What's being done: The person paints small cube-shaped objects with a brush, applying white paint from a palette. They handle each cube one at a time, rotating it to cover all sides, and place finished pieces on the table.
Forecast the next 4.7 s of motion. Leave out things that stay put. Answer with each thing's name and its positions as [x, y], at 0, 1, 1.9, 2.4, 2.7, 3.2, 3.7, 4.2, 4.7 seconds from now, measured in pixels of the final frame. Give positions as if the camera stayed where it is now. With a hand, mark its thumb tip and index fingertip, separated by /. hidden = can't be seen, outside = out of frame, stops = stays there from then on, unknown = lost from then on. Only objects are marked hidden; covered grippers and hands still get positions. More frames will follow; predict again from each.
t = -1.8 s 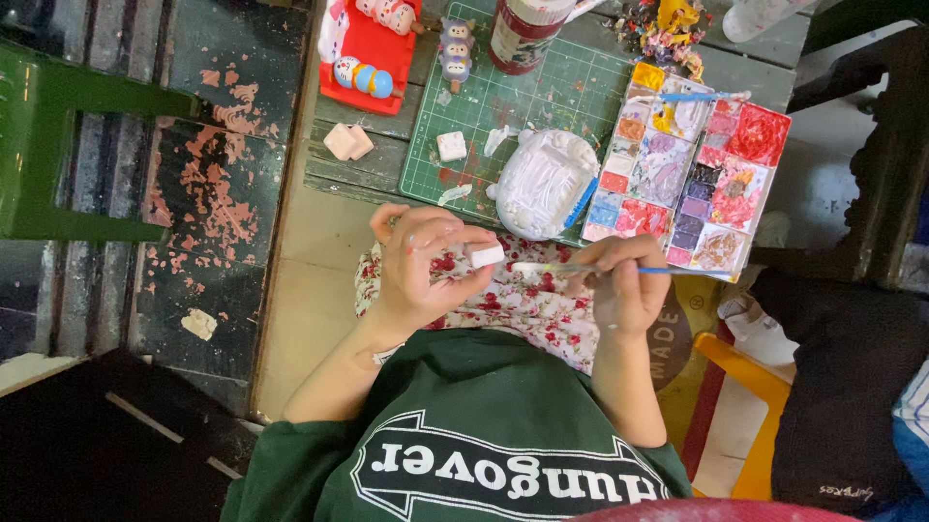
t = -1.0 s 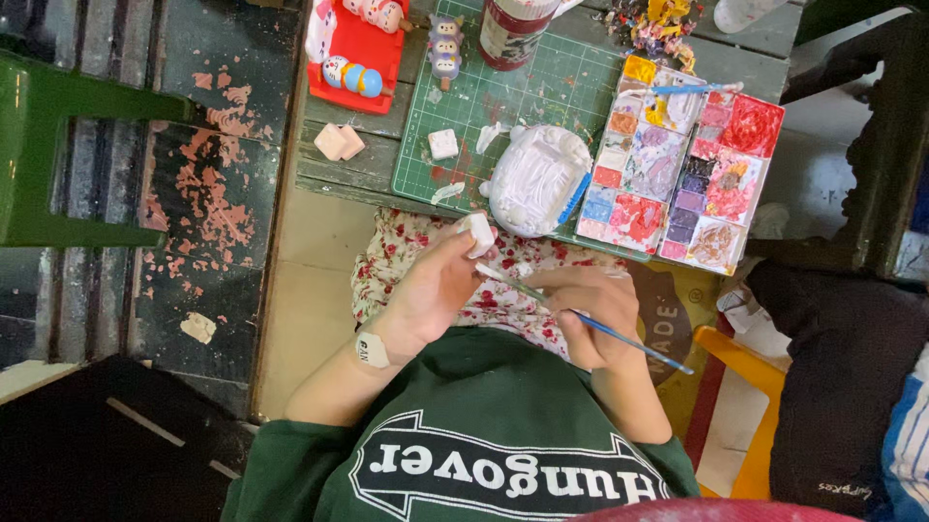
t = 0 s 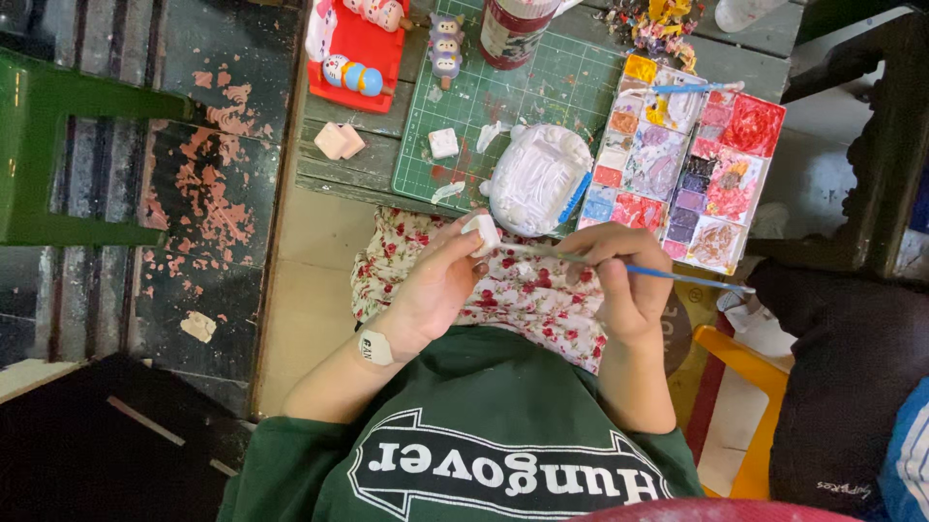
blue-handled paintbrush: [621, 267] [633, 242] [581, 188] [524, 86] [529, 89] [565, 102] [574, 125] [553, 143] [563, 145]
small white-painted cube: [482, 233] [429, 186] [416, 170] stops
small white-painted cube: [443, 142] [443, 142] [443, 142] [443, 142] [452, 132] [460, 133] [460, 133] [464, 134] [467, 138]
left hand: [472, 236]/[488, 214] [436, 195]/[424, 154] [415, 190]/[400, 144] [415, 186]/[397, 171] [408, 185]/[389, 170] [408, 185]/[388, 158] [405, 201]/[380, 172] stops
right hand: [598, 260]/[585, 258] [637, 231]/[626, 232] [577, 175]/[571, 180] [495, 85]/[498, 94] [500, 87]/[503, 98] [537, 95]/[536, 105] [542, 121]/[543, 121] [519, 138]/[516, 134] [541, 134]/[536, 134]

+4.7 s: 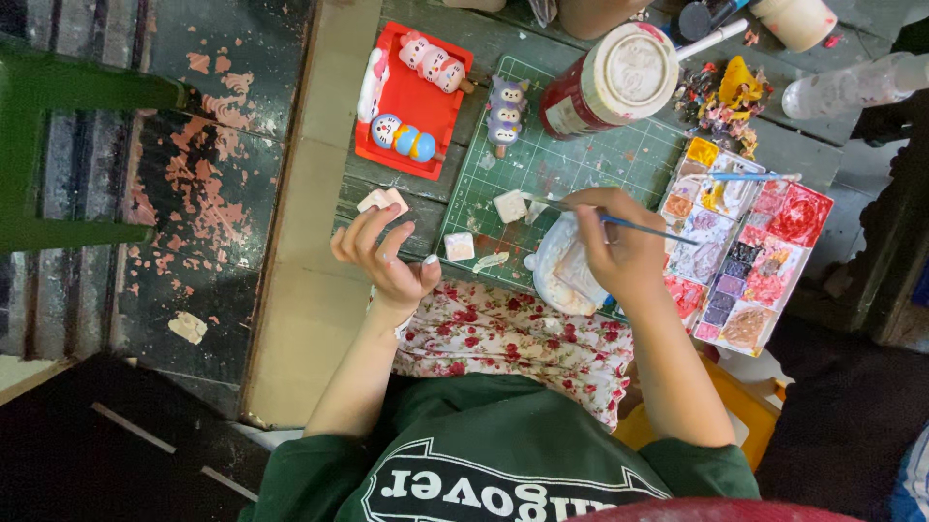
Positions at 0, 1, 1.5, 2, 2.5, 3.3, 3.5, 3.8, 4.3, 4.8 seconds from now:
blue-handled paintbrush: [607, 219] [590, 249] [590, 248] [588, 248] [595, 251] [820, 165] outside [899, 46] [751, 269] [731, 271]
left hand: [432, 256]/[407, 227] [427, 253]/[402, 227] [429, 254]/[403, 228] [431, 254]/[404, 230] [429, 255]/[404, 231] [432, 249]/[405, 221] [433, 243]/[405, 216] [433, 243]/[403, 217] [408, 256]/[381, 233] [403, 258]/[375, 232]
right hand: [584, 204]/[579, 202] [556, 230]/[560, 227] [563, 232]/[564, 228] [556, 232]/[555, 230] [562, 231]/[558, 232] [801, 129]/[766, 141] outside [887, 20]/[851, 42] [750, 256]/[746, 260] [724, 261]/[726, 264]

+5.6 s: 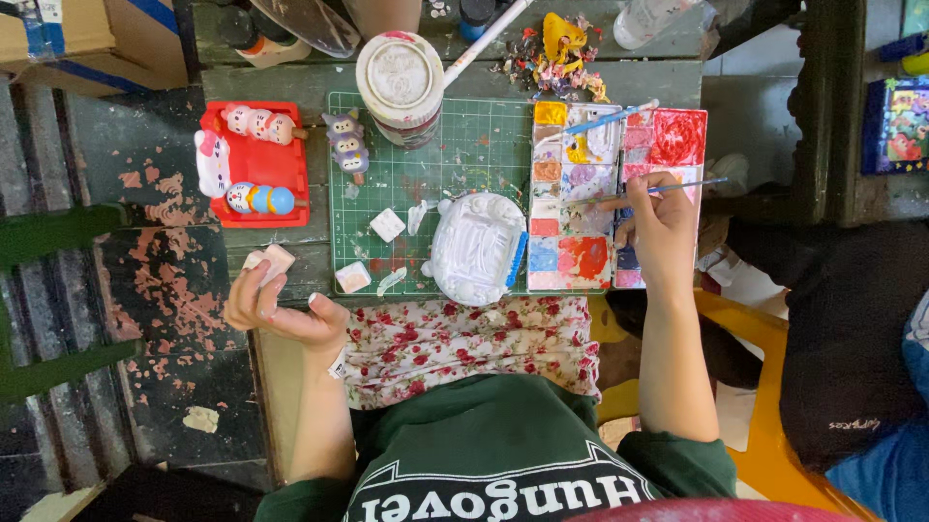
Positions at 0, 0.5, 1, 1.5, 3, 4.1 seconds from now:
blue-handled paintbrush: [649, 191] [691, 186] outside [589, 125] [479, 238] [488, 246]
right hand: [635, 179]/[637, 190] [677, 169]/[676, 176] outside [583, 119]/[578, 134] [468, 239]/[462, 235] [478, 240]/[471, 241]

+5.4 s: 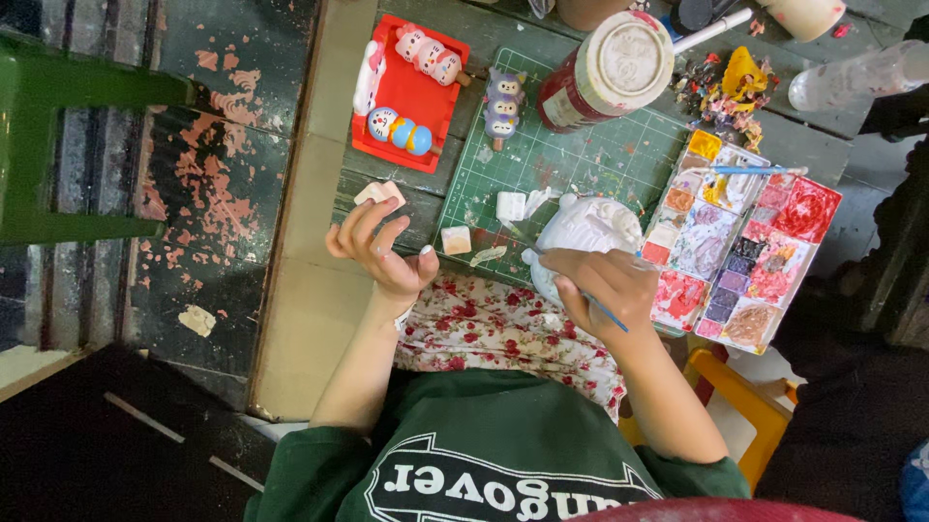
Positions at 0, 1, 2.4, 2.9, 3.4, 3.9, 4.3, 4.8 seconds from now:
blue-handled paintbrush: [569, 278] [564, 263] [582, 271] [574, 261] [576, 277] [579, 277] [578, 283] [766, 271]
right hand: [556, 262]/[551, 258] [555, 261]/[550, 253] [567, 261]/[560, 258] [555, 252]/[558, 246] [559, 261]/[560, 258] [564, 263]/[562, 258] [575, 265]/[567, 265] [770, 262]/[764, 265]

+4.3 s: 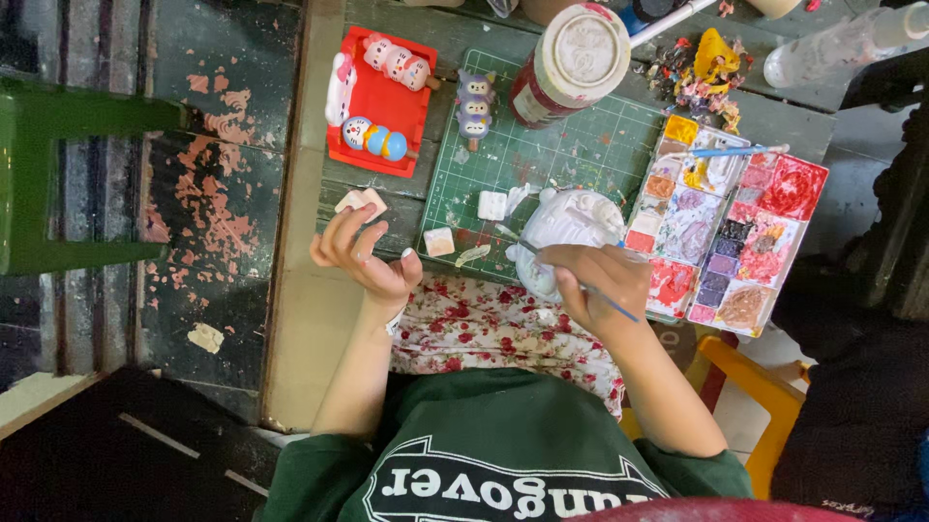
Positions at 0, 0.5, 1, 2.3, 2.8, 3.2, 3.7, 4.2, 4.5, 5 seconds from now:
blue-handled paintbrush: [568, 274] [760, 250] [734, 263] [658, 208] [575, 166] [568, 161] [573, 146] [588, 151] [575, 165] [572, 186]
right hand: [563, 256]/[555, 257] [764, 240]/[758, 244] [729, 251]/[725, 257] [641, 206]/[646, 203] [550, 176]/[556, 172] [552, 160]/[556, 162] [559, 143]/[561, 145] [567, 152]/[571, 148] [560, 167]/[567, 162] [549, 193]/[556, 193]

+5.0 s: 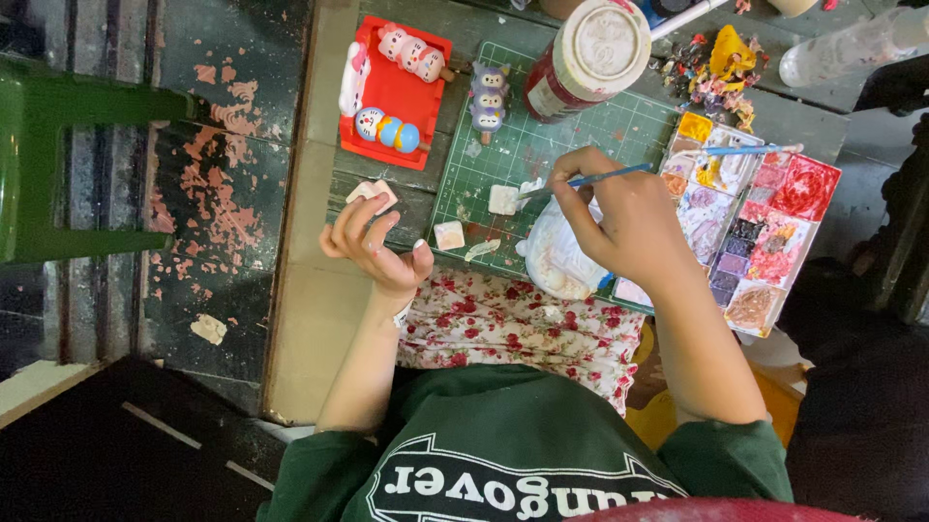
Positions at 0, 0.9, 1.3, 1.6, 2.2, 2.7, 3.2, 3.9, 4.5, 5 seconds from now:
blue-handled paintbrush: [584, 181] [774, 263] [777, 265] [760, 263] [622, 313] [682, 335] [664, 337] [610, 338] [687, 341] [684, 343]
small pale pink cube: [363, 194] [363, 194] [363, 194] [349, 201] [503, 293] [536, 335] [530, 345] [544, 340] [537, 334] [565, 353]
left hand: [422, 238]/[394, 216] [394, 218]/[348, 182] [380, 203]/[352, 178] [375, 213]/[342, 195] [483, 283]/[507, 254] [526, 322]/[522, 285] [511, 323]/[516, 272] [520, 330]/[524, 268] [523, 331]/[512, 292] [536, 337]/[540, 305]
right hand: [560, 188]/[567, 188] [792, 258]/[773, 264] [792, 254]/[775, 260] [768, 249]/[758, 257] [616, 306]/[616, 303] [671, 327]/[665, 318] [664, 331]/[654, 323] [573, 320]/[590, 320] [694, 341]/[685, 336] [676, 342]/[667, 332]

